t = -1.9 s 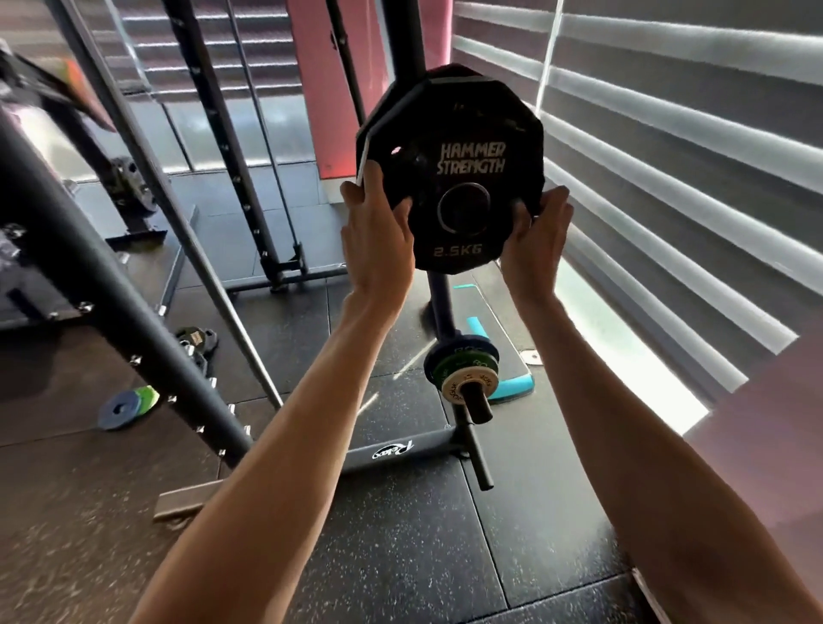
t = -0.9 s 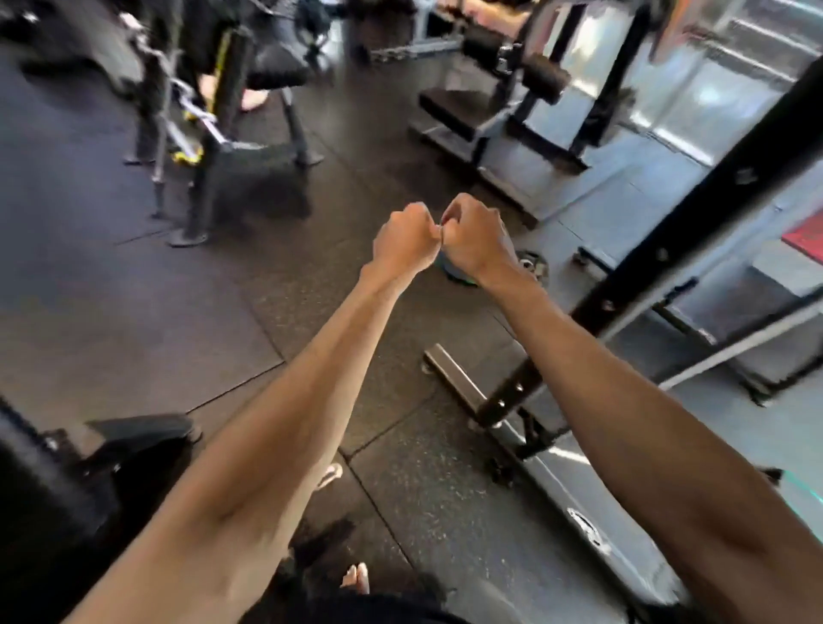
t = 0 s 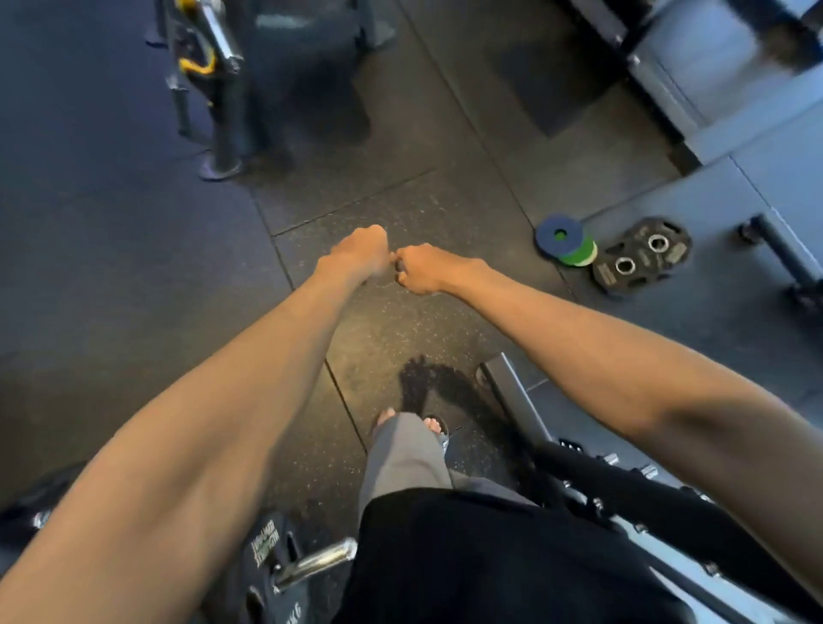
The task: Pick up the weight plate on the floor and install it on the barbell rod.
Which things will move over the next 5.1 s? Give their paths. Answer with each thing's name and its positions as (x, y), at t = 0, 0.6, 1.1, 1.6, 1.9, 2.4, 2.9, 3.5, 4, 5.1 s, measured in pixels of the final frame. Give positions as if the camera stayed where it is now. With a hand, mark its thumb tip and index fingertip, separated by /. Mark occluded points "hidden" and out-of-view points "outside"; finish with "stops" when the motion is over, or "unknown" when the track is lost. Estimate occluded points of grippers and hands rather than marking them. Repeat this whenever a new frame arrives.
black 5 kg Hammer Strength plate: (625, 266) (625, 266) (625, 266) (625, 266) (625, 266) (625, 266) (625, 266) (632, 244) (638, 232) (651, 220)
left hand: (390, 256)/(379, 260) (542, 131)/(533, 135) (670, 106)/(658, 110) (737, 114)/(726, 112) (754, 126)/(748, 124) (663, 214)/(660, 217) (631, 281)/(642, 295) (662, 245)/(667, 257) (664, 222)/(673, 230) (680, 197)/(677, 204)
right hand: (405, 276)/(405, 277) (568, 144)/(564, 155) (681, 127)/(673, 135) (748, 135)/(737, 143) (749, 142)/(737, 150) (649, 224)/(643, 230) (608, 269)/(604, 283) (644, 271)/(633, 274) (633, 242)/(624, 257) (651, 230)/(634, 233)

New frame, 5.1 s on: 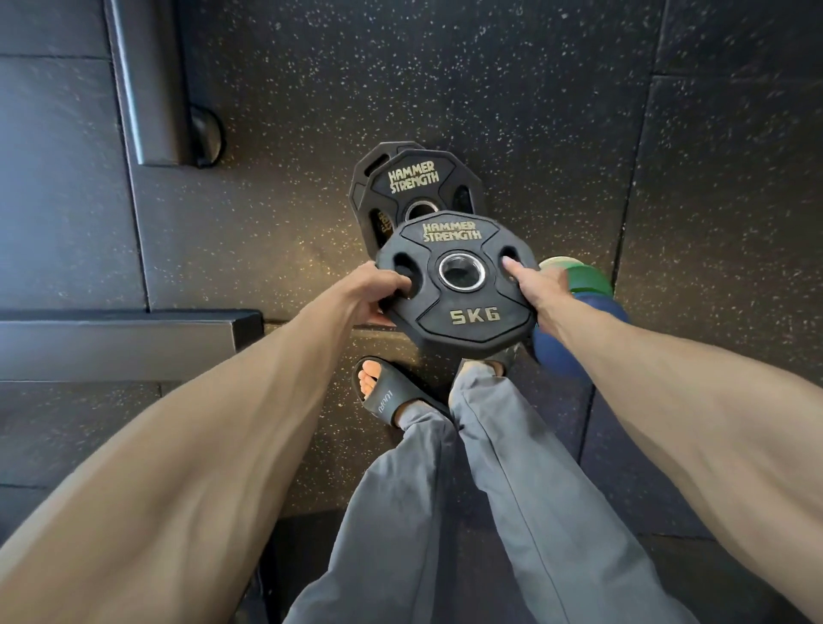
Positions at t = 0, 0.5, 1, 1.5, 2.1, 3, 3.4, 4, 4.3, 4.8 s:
black 5 kg Hammer Strength plate: (460, 275) (436, 228) (432, 223) (429, 225) (304, 347) hidden hidden hidden hidden hidden
black 5 kg Hammer Strength plate: (419, 199) (419, 199) (419, 216) (421, 224) (299, 362) hidden hidden hidden hidden hidden
left hand: (409, 293)/(402, 279) (381, 232)/(361, 226) (379, 237)/(350, 226) (380, 249)/(364, 248) (254, 407)/(247, 416) unknown
right hand: (499, 256)/(513, 268) (487, 215)/(505, 205) (474, 207)/(495, 192) (478, 214)/(492, 196) (342, 306)/(356, 289) unknown

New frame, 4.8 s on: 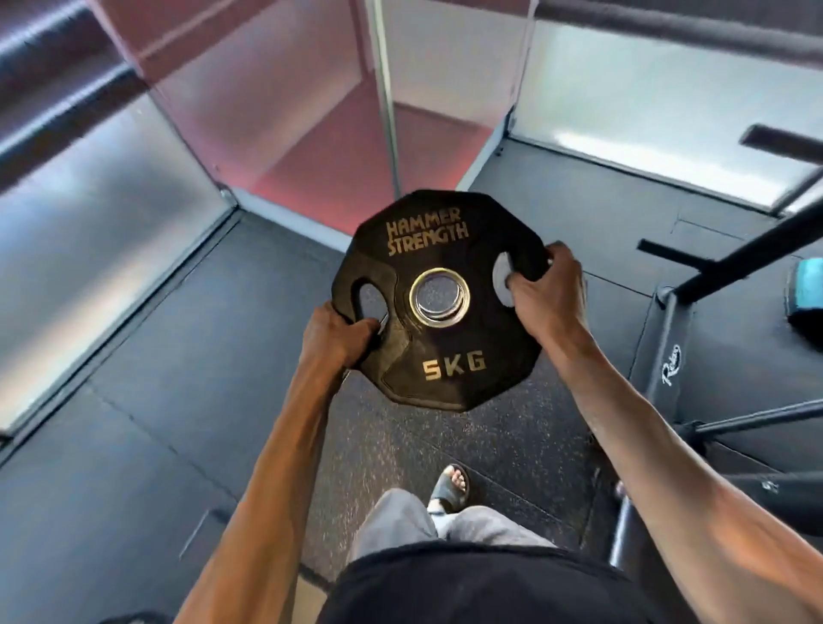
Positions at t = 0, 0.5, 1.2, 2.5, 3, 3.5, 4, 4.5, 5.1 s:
black 5 kg Hammer Strength plate: (438, 299) (508, 86) outside outside outside outside outside outside outside
black 5 kg Hammer Strength plate: (438, 293) (511, 84) outside outside outside outside outside outside outside
left hand: (374, 310)/(361, 300) (433, 81)/(425, 83) outside outside outside outside outside outside outside
right hand: (512, 261)/(530, 248) (596, 66)/(620, 52) outside outside outside outside outside outside outside

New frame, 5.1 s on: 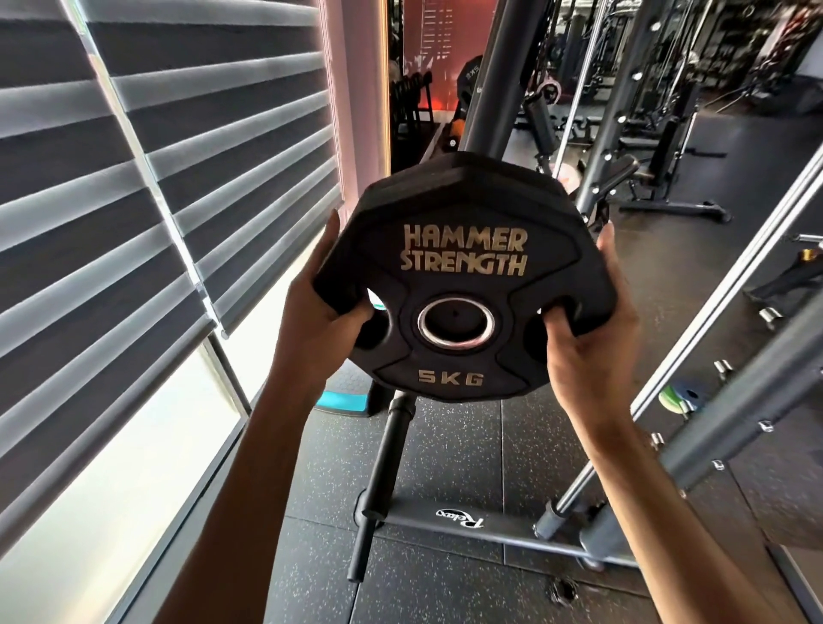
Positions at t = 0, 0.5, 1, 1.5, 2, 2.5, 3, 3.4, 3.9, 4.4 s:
black 5 kg Hammer Strength plate: (455, 314) (460, 260) (461, 263) (482, 284) hidden hidden hidden hidden hidden hidden
black 5 kg Hammer Strength plate: (455, 293) (460, 247) (463, 252) (490, 272) hidden hidden hidden hidden hidden hidden
left hand: (366, 306)/(346, 240) (390, 272)/(375, 226) (387, 296)/(382, 248) (417, 209)/(408, 167) outside outside outside outside (821, 449)/(813, 454) (751, 422)/(749, 428)
right hand: (548, 303)/(604, 239) (539, 242)/(586, 191) (547, 260)/(595, 197) (584, 242)/(597, 200) outside outside outside outside outside (766, 409)/(762, 414)

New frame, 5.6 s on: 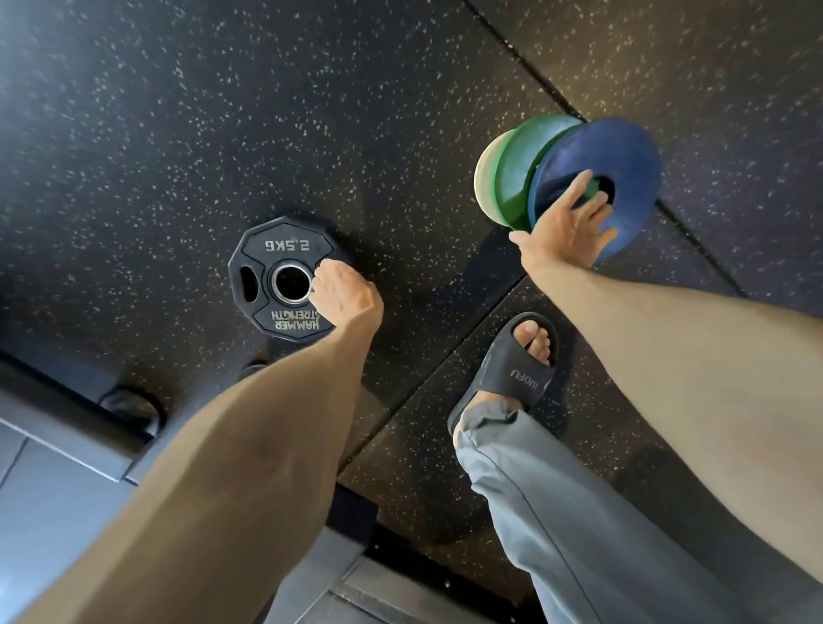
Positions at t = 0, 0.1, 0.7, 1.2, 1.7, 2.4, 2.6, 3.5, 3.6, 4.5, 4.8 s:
black 2.5 kg Hammer Strength plate: (292, 280) (291, 282) (256, 290) (45, 535) hidden hidden outside outside outside hidden hidden
blue Rogue 2 kg plate: (597, 189) (597, 190) (551, 220) (390, 561) hidden hidden hidden hidden hidden hidden hidden
left hand: (352, 281)/(330, 273) (349, 280)/(328, 271) (261, 300)/(235, 305) outside unknown
right hand: (513, 238)/(591, 178) (520, 238)/(592, 173) (535, 270)/(567, 229) outside/(365, 513) unknown

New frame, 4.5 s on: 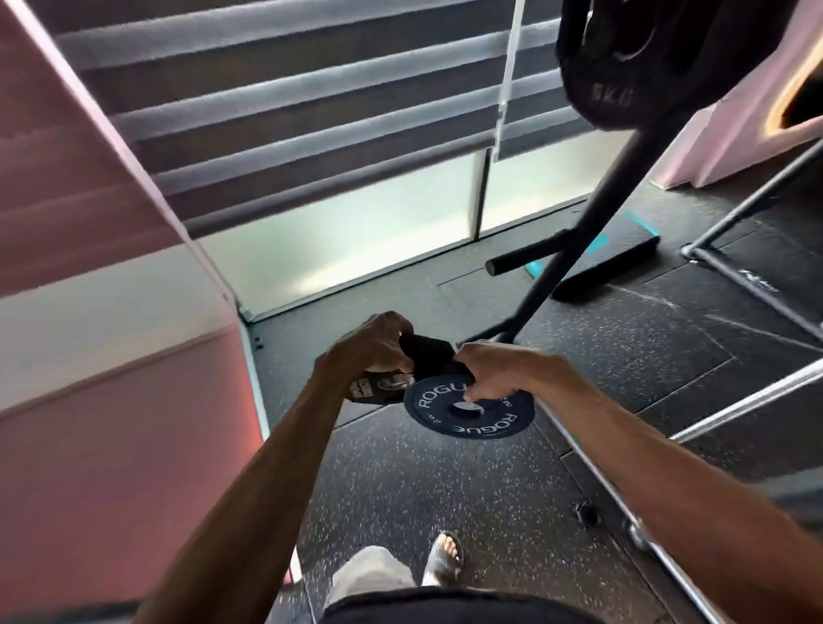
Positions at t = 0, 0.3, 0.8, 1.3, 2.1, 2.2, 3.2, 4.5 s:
black 2.5 kg Hammer Strength plate: (401, 373) (430, 264) (526, 109) (595, 75) (625, 48) (626, 50) (618, 76) (618, 76)
blue Rogue 2 kg plate: (468, 405) (482, 316) (510, 175) (559, 122) (567, 117) (562, 122) (477, 249) (548, 241)
left hand: (412, 362)/(410, 346) (439, 248)/(445, 236) (538, 48)/(530, 42) outside outside outside (478, 234)/(475, 233) (534, 221)/(547, 218)
right hand: (468, 391)/(459, 376) (478, 303)/(472, 284) (519, 153)/(528, 132) (567, 96)/(576, 78) (574, 94)/(587, 77) (564, 101)/(581, 84) (484, 244)/(491, 241) (550, 241)/(573, 237)

